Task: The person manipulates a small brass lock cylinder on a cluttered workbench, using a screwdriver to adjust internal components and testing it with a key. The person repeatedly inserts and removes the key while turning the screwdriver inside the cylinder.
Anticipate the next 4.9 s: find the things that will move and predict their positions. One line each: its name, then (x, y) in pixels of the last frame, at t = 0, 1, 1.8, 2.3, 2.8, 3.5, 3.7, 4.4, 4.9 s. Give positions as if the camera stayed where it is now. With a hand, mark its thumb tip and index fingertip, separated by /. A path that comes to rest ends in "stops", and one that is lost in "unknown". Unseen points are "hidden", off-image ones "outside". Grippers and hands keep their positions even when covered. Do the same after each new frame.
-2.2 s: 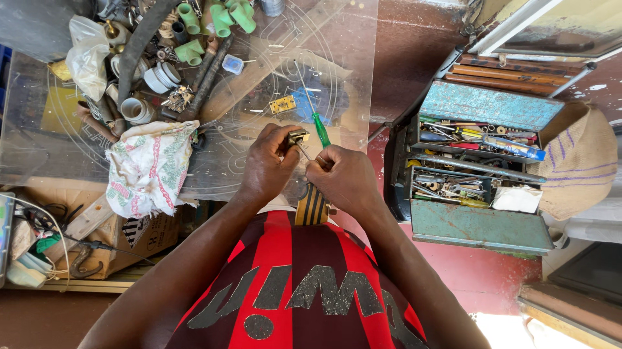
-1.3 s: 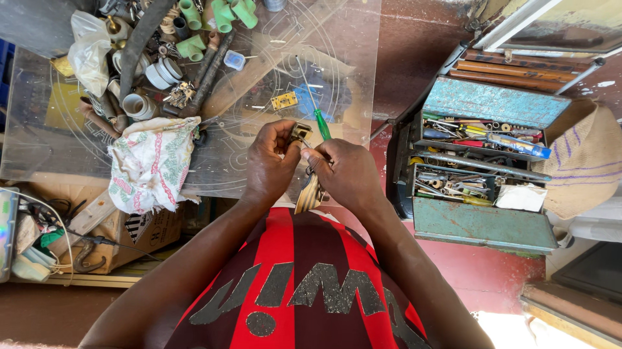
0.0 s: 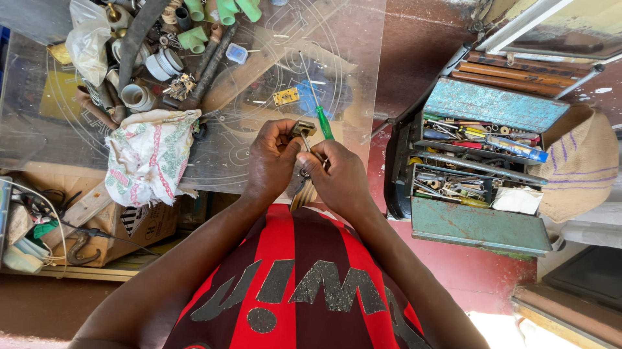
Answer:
small brass lock: (303, 129) (305, 130) (308, 125) (304, 126) (302, 122) (309, 107) stops
bunch of keys with striped tag: (306, 182) (307, 187) (310, 185) (304, 187) (302, 187) (316, 168) (332, 169) (355, 171) (350, 169)
left hand: (299, 140)/(296, 128) (301, 143)/(295, 133) (305, 137)/(297, 126) (304, 137)/(296, 128) (304, 133)/(297, 121) (309, 121)/(304, 103) (310, 123)/(305, 107) (310, 124)/(303, 112) (312, 126)/(306, 114)
right hand: (302, 157)/(313, 158) (303, 156)/(314, 162) (299, 156)/(317, 156) (295, 156)/(313, 156) (290, 159)/(310, 157) (305, 140)/(321, 139) (311, 144)/(325, 136) (355, 124)/(342, 137) (346, 124)/(336, 139)

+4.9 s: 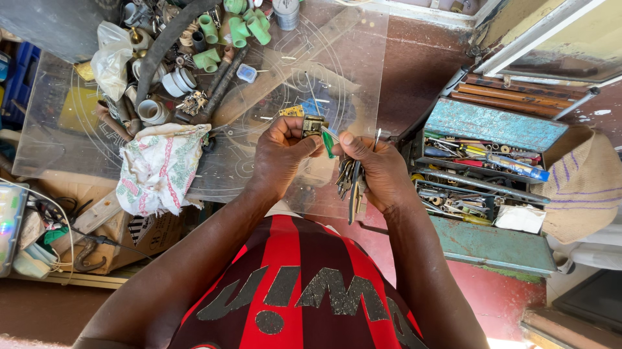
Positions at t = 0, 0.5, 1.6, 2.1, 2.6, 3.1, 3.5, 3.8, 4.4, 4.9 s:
bunch of keys with striped tag: (351, 178) (353, 191) (351, 181) (335, 182) (336, 184) (334, 186) (338, 186) (336, 186) (336, 186) (329, 183)
right hand: (348, 136)/(339, 151) (328, 158)/(338, 164) (324, 148)/(339, 147) (332, 134)/(332, 150) (335, 137)/(334, 153) (333, 137)/(336, 154) (336, 136)/(334, 156) (335, 136)/(333, 154) (334, 137)/(334, 156) (330, 140)/(335, 154)

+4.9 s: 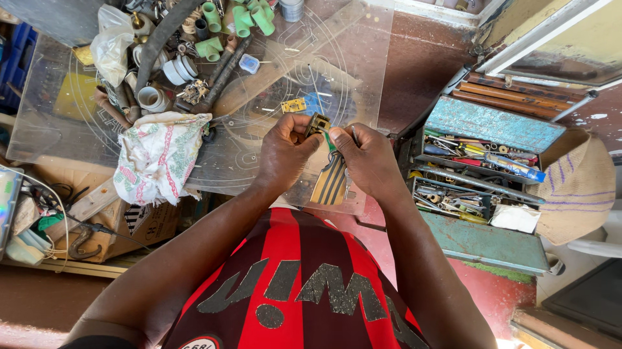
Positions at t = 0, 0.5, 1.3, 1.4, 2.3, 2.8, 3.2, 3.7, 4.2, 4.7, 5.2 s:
small brass lock: (318, 124) (318, 127) (316, 127) (317, 126) (290, 140) (296, 148) (301, 152) (300, 156) (303, 155) (312, 163) (313, 161)
bunch of keys with striped tag: (332, 175) (335, 177) (325, 186) (327, 188) (313, 171) (307, 169) stops
left hand: (320, 138)/(314, 127) (320, 141)/(314, 130) (320, 138)/(314, 129) (319, 137)/(313, 128) (290, 149)/(285, 142) (294, 156)/(295, 142) (300, 159)/(299, 149) (298, 159)/(293, 146) (303, 161)/(305, 145) (306, 159)/(315, 152) (307, 155)/(315, 149)
right hand: (334, 132)/(338, 147) (338, 129)/(337, 148) (319, 147)/(334, 155) (320, 151)/(336, 154) (312, 154)/(321, 154) (326, 156)/(326, 153) (325, 163)/(321, 159) (317, 170)/(315, 162) (325, 165)/(322, 164) (323, 169)/(323, 166) (325, 166)/(324, 160)

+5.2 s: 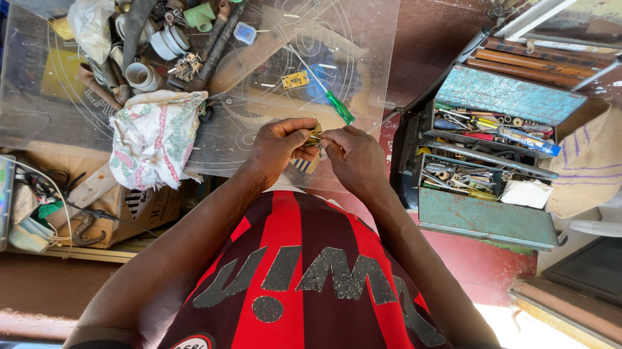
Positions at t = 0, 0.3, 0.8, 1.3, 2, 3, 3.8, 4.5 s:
left hand: (305, 132)/(314, 124) (307, 137)/(316, 129) (307, 140)/(317, 124) (306, 145)/(319, 130) (302, 137)/(314, 129) (306, 143)/(318, 138) (307, 139)/(319, 132) (305, 141)/(319, 133)
right hand: (326, 144)/(324, 137) (323, 141)/(324, 130) (320, 144)/(319, 131) (319, 151)/(321, 140) (334, 144)/(334, 140) (332, 146)/(330, 143) (318, 144)/(324, 147) (322, 144)/(327, 153)

